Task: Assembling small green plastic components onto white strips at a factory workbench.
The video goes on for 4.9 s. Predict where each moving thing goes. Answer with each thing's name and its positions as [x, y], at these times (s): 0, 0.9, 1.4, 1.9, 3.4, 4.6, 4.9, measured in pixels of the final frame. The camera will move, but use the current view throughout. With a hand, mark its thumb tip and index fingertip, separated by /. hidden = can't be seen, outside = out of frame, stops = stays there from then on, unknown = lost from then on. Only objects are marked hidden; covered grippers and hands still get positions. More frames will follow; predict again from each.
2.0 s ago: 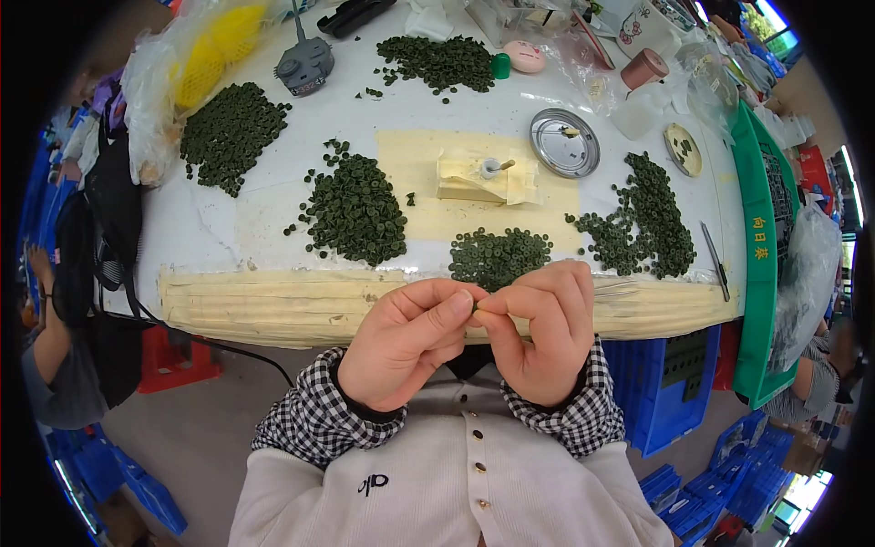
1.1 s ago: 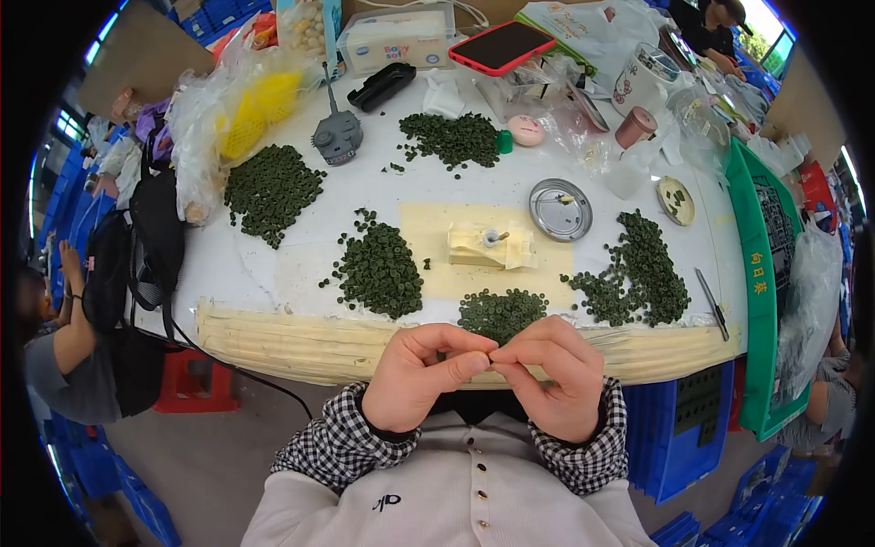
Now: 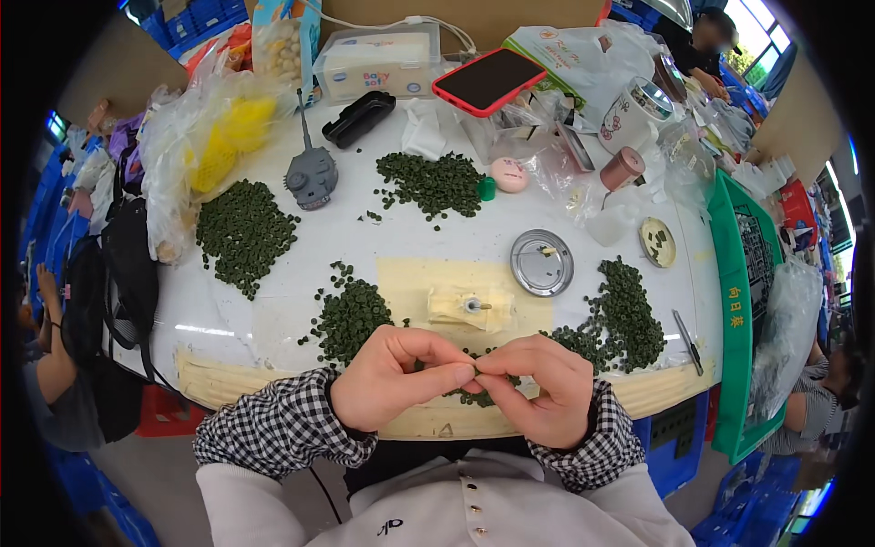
left hand: [463, 372]/[474, 376] [461, 370]/[472, 365] [462, 382]/[467, 377] [360, 338]/[360, 342] [468, 374]/[489, 372] [434, 357]/[453, 352] [443, 365]/[458, 349]
right hand: [489, 375]/[491, 361] [494, 370]/[488, 357] [489, 379]/[485, 366] [471, 383]/[475, 375] [507, 377]/[504, 369] [469, 368]/[475, 358] [467, 363]/[472, 357]

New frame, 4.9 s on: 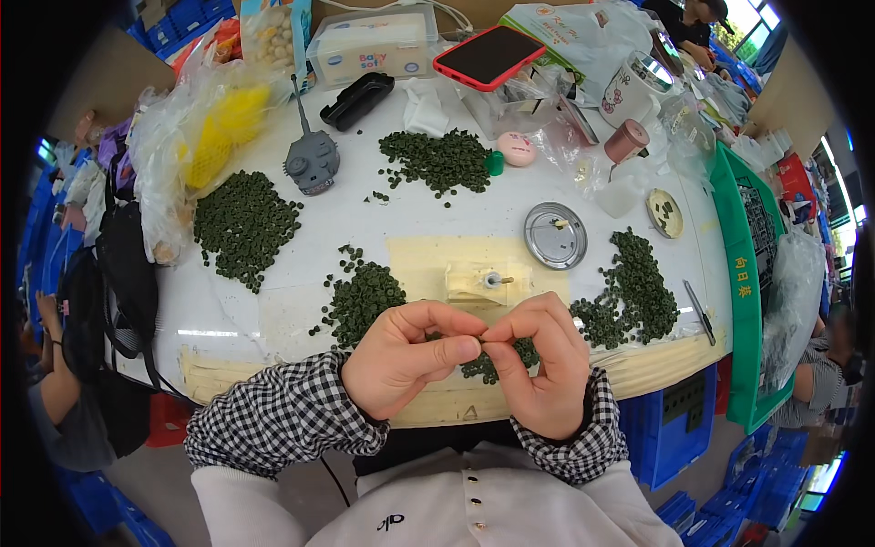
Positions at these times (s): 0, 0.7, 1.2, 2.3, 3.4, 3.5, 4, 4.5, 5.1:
left hand: [465, 343]/[479, 326] [466, 349]/[484, 341] [459, 339]/[474, 335] [475, 352]/[483, 347] [470, 345]/[480, 345] [470, 346]/[479, 344] [471, 352]/[480, 347] [469, 347]/[470, 351] [339, 227]/[351, 240]

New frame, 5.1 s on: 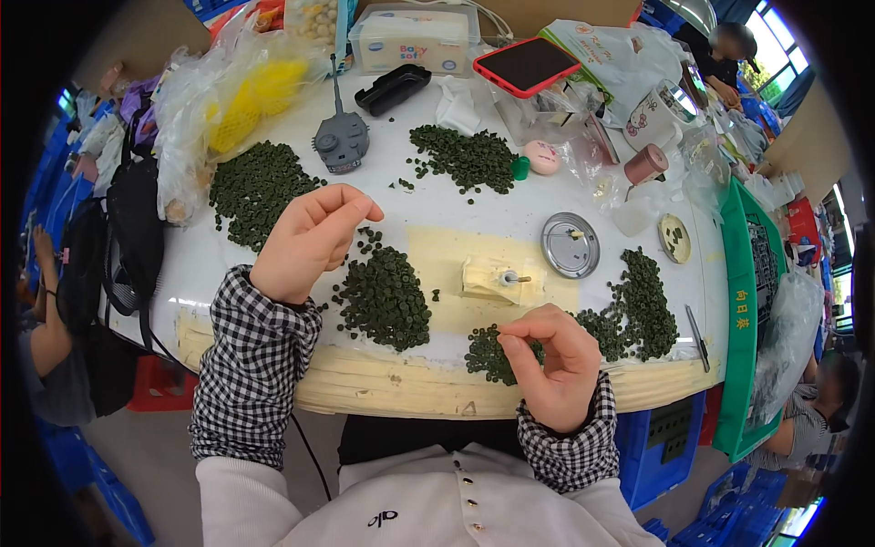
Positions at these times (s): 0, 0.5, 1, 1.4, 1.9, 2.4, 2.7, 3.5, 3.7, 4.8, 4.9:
left hand: [364, 206]/[374, 222] [281, 202]/[294, 185] [297, 177]/[311, 166] [304, 187]/[320, 179] [310, 188]/[327, 182] [338, 173]/[386, 177] [353, 179]/[404, 156] [483, 323]/[515, 318] [480, 336]/[503, 339] [454, 342]/[497, 333] [461, 340]/[503, 335]
right hand: [508, 342]/[509, 328] [579, 308]/[581, 292] [391, 195]/[394, 154] [421, 167]/[423, 145] [414, 159]/[426, 146] [402, 116]/[423, 116] [346, 226]/[370, 205] [417, 422]/[452, 393] [407, 403]/[430, 386] [497, 379]/[494, 364] [498, 378]/[497, 364]

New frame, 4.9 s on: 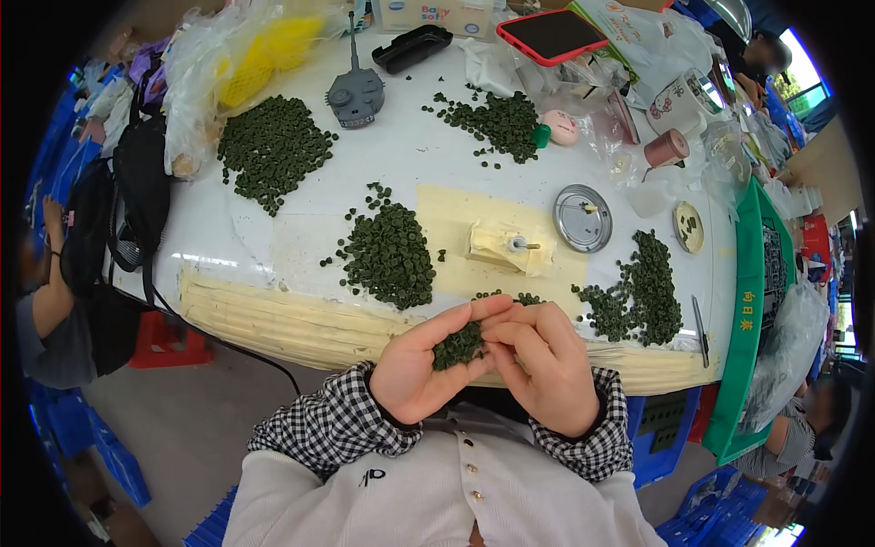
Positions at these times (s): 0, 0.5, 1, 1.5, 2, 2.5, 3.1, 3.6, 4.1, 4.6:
handful of green plastic parts: [458, 346] [439, 352] [419, 359] [386, 341] [388, 334] [409, 326] [415, 330] [415, 328] [420, 335] [419, 337]
small green plastic wheel: hidden [504, 343] [472, 374] [428, 341] [429, 331] [454, 321] [466, 327] [467, 323] [474, 339] [473, 336]
left hand: [465, 303]/[508, 302] [474, 322]/[501, 335] [451, 364]/[471, 363] [413, 341]/[431, 332] [413, 333]/[431, 322] [439, 328]/[455, 309] [454, 333]/[461, 318] [457, 330]/[461, 314] [462, 344]/[470, 331] [460, 341]/[467, 340]
right hand: [499, 345]/[500, 331] [512, 357]/[519, 342] [484, 381]/[489, 361] [480, 307]/[496, 306] [482, 306]/[490, 303] [497, 320]/[494, 299] [484, 329]/[482, 314] [482, 327]/[486, 315] [487, 345]/[489, 330] [488, 340]/[489, 329]

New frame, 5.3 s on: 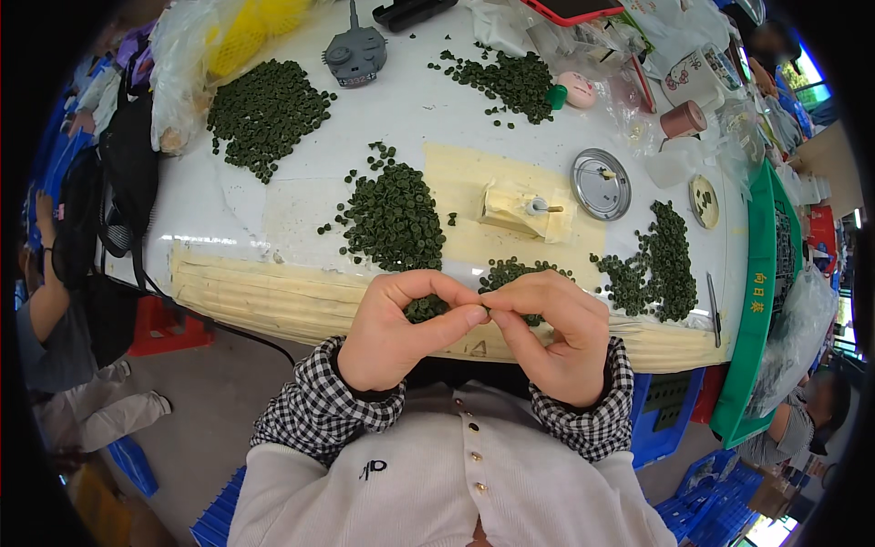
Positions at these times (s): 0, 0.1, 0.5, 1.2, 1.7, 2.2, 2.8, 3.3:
handful of green plastic parts: [425, 309] [425, 309] [425, 311] [419, 314] [394, 303] [368, 291] [357, 289] [383, 300]
left hand: [473, 315]/[478, 310] [473, 313]/[478, 308] [472, 313]/[477, 308] [464, 314]/[468, 306] [381, 259]/[394, 259] [372, 251]/[390, 251] [360, 247]/[383, 239] [389, 252]/[414, 247]
right hand: [502, 310]/[496, 295] [503, 309]/[497, 294] [503, 309]/[494, 291] [495, 310]/[486, 297] [613, 227]/[611, 197] outside outside [588, 413]/[572, 374]

